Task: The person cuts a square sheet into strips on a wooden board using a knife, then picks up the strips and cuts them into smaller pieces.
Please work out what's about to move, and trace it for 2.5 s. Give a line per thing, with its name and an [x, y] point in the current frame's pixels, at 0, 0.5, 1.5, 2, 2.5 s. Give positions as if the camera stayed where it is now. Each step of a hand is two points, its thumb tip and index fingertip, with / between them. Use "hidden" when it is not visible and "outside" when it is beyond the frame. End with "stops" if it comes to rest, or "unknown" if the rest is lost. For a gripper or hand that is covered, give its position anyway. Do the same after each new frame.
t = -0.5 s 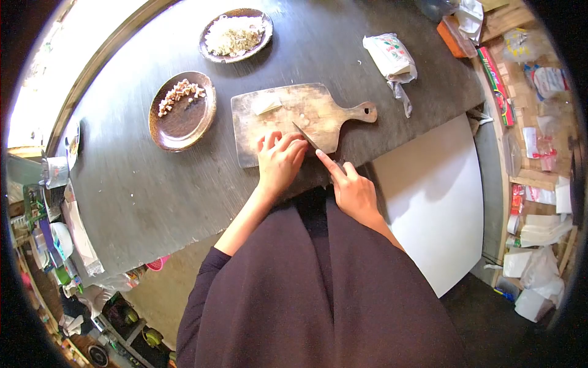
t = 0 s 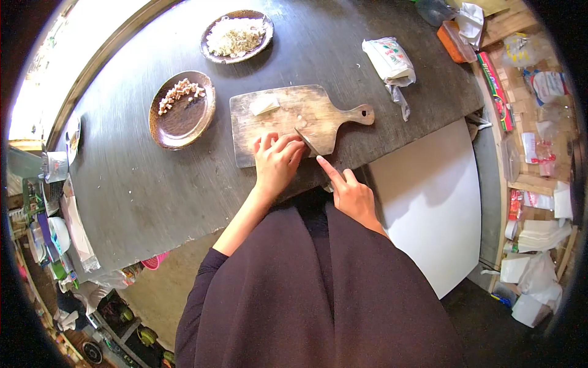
small kitchen knife: [313, 150] [318, 147] [326, 153] stops
right hand: [337, 185]/[319, 157] [337, 182]/[325, 155] [348, 183]/[336, 159] [351, 183]/[333, 160] [345, 183]/[333, 162]

